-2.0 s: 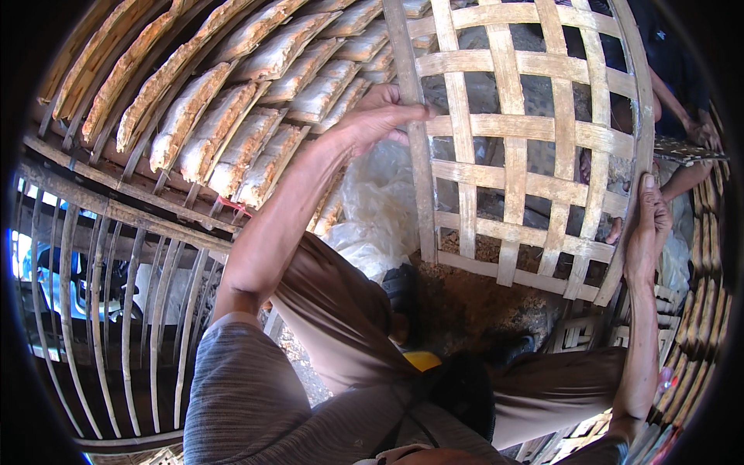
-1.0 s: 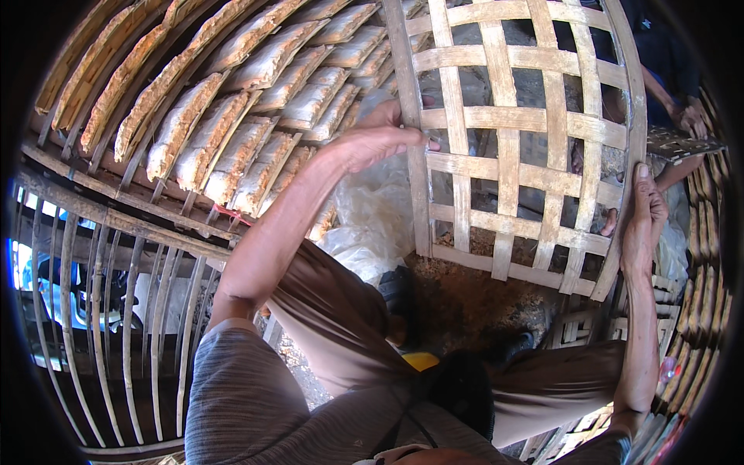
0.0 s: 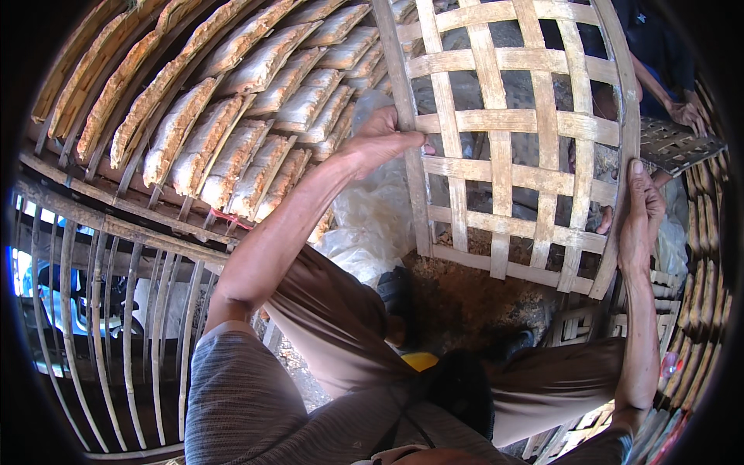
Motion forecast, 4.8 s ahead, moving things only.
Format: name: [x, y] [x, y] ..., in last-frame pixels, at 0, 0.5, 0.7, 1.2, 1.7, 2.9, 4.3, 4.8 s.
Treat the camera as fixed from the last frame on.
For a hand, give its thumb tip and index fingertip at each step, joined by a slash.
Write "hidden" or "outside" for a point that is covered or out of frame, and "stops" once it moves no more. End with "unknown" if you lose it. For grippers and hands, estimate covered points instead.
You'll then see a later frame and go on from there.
woven bamboo lattice tray: [520, 120] [521, 121] [521, 120] [524, 120] [520, 119] [531, 108] [532, 103] [534, 100]
left hand: [427, 145]/[431, 134] [427, 146]/[432, 134] [432, 147]/[437, 135] [430, 141]/[435, 130] [439, 146]/[436, 130] [440, 172]/[443, 155] [442, 178]/[440, 170] [439, 163]/[440, 154]

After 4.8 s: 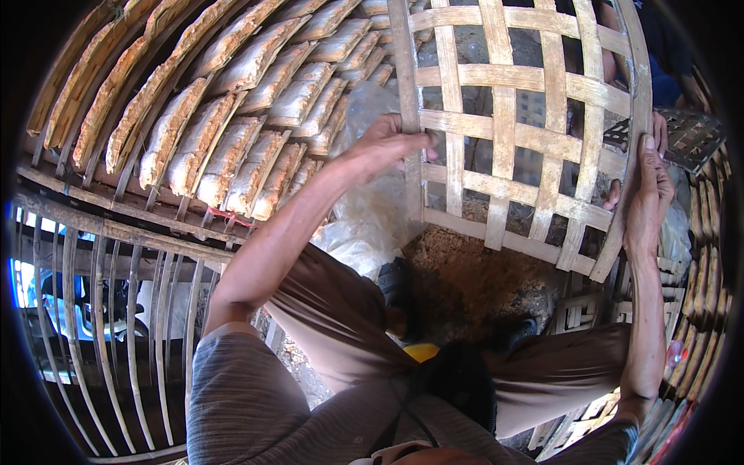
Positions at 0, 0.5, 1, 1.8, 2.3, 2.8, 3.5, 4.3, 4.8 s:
woven bamboo lattice tray: [524, 81] [528, 78] [535, 76] [533, 68] [534, 68] [531, 72] [509, 105] [509, 88] [499, 156]
left hand: [431, 150]/[432, 141] [426, 182]/[429, 155] [427, 173]/[440, 159] [438, 177]/[444, 162] [435, 177]/[439, 162] [428, 134]/[434, 124] [429, 135]/[418, 122] [354, 76]/[400, 103] [422, 148]/[411, 147]
right hand: [644, 140]/[620, 144] [650, 136]/[624, 144] [656, 136]/[632, 143] [653, 139]/[629, 143] [654, 136]/[629, 142] [652, 138]/[629, 143] [631, 136]/[607, 148] [671, 126]/[618, 115] [590, 168]/[583, 184]

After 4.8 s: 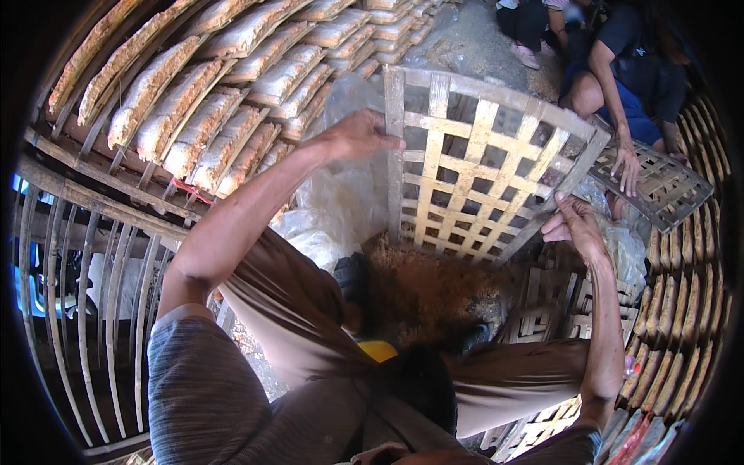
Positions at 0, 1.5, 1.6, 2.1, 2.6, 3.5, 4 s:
left hand: [402, 146]/[390, 144] [412, 121]/[404, 109] [412, 121]/[403, 110] [410, 78]/[401, 85] [416, 103]/[420, 121] [369, 130]/[382, 141] [383, 133]/[395, 143]
right hand: [562, 190]/[551, 204] [538, 208]/[543, 206] [536, 206]/[543, 201] [561, 178]/[560, 169] [617, 158]/[602, 153] [570, 166]/[578, 147] [590, 161]/[595, 158]

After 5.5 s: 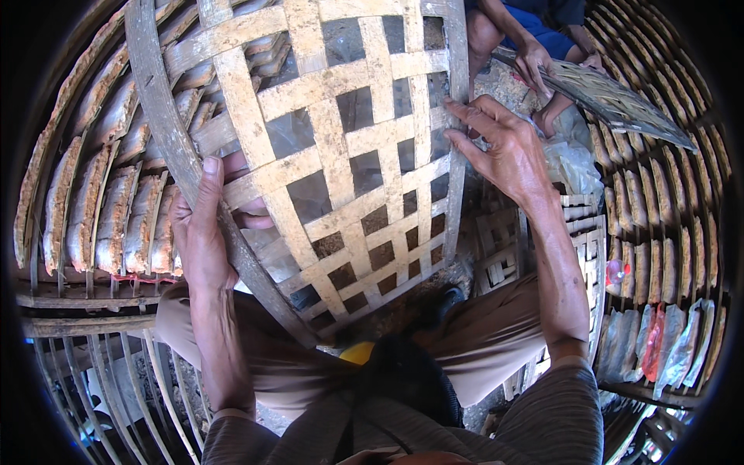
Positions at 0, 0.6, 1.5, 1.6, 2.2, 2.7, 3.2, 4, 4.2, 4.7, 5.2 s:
woven bamboo lattice tray: [335, 151] [325, 164] [307, 168] [309, 168] [315, 169] [302, 158] [321, 168] [292, 151] [285, 151] [294, 155] [294, 150]
left hand: [208, 158]/[237, 154] [190, 158]/[225, 155] [172, 163]/[206, 154] [174, 163]/[207, 155] [187, 161]/[222, 157] [175, 161]/[207, 151] [182, 161]/[214, 154] [146, 169]/[173, 157] [144, 170]/[170, 157] [145, 169]/[173, 158] [160, 165]/[187, 154]
right hand: [456, 133]/[451, 101] [471, 123]/[477, 126] [457, 164]/[475, 169] [455, 141]/[464, 140] [452, 141]/[449, 136] [454, 134]/[461, 133] [462, 108]/[467, 114] [459, 147]/[441, 134] [457, 144]/[445, 135] [478, 105]/[490, 115] [465, 127]/[475, 121]

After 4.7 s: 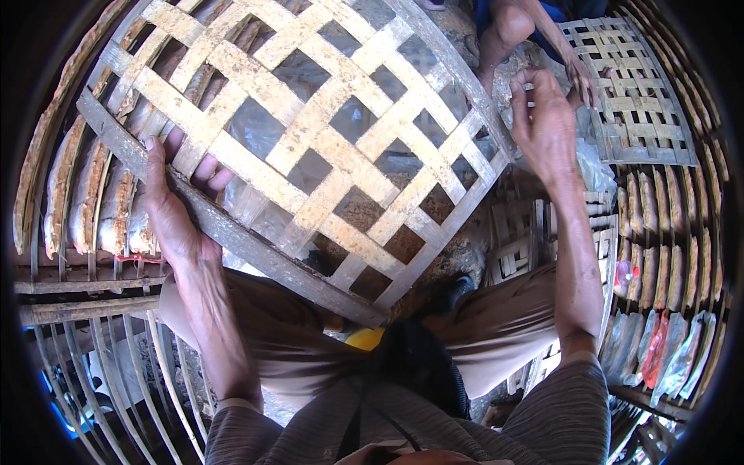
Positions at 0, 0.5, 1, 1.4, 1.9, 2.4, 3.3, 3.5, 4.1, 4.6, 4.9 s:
woven bamboo lattice tray: [312, 130] [312, 125] [324, 73] [337, 65] [346, 80] [363, 99] [366, 140] [383, 146] [396, 167] stops
left hand: [151, 143]/[182, 132] [167, 140]/[196, 128] [170, 135]/[229, 120] [170, 147]/[230, 133] [194, 139]/[244, 137] [208, 123]/[256, 122] [235, 117]/[271, 116] [236, 115]/[278, 114] [275, 123]/[311, 134] [277, 126]/[306, 125] [271, 130]/[302, 124]
right hand: [505, 91]/[516, 102] [493, 112]/[502, 107] [517, 89]/[502, 94] [517, 83]/[501, 90] [541, 73]/[514, 86] [547, 75]/[515, 74] [453, 113]/[457, 79] [339, 199]/[321, 173] [329, 214]/[323, 200] [330, 217]/[333, 211] [343, 244]/[349, 239]

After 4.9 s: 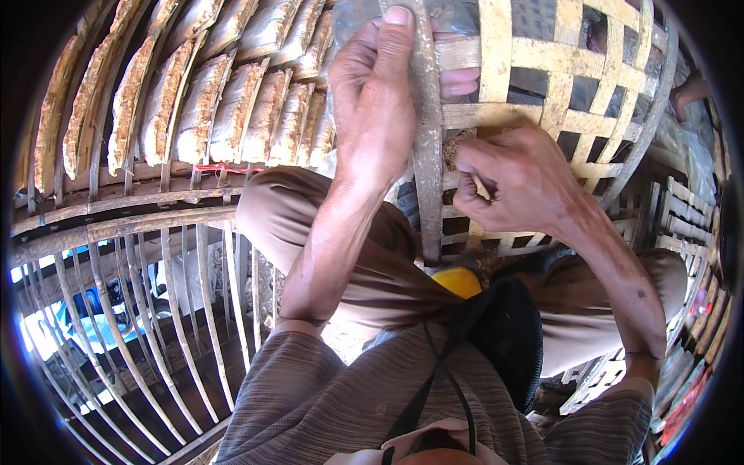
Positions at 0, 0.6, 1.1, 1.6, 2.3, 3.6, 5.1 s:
woven bamboo lattice tray: [543, 91] [535, 81] [538, 86] [553, 62] [567, 55] [544, 47] [550, 38]
left hand: [393, 19]/[430, 22] [380, 22]/[417, 24] [376, 17]/[419, 22] [373, 19]/[384, 12] [392, 37]/[380, 15] [391, 43]/[370, 14] [379, 36]/[363, 52]
right hand: [464, 169]/[472, 164] [461, 132]/[449, 108] [498, 138]/[505, 116] unknown

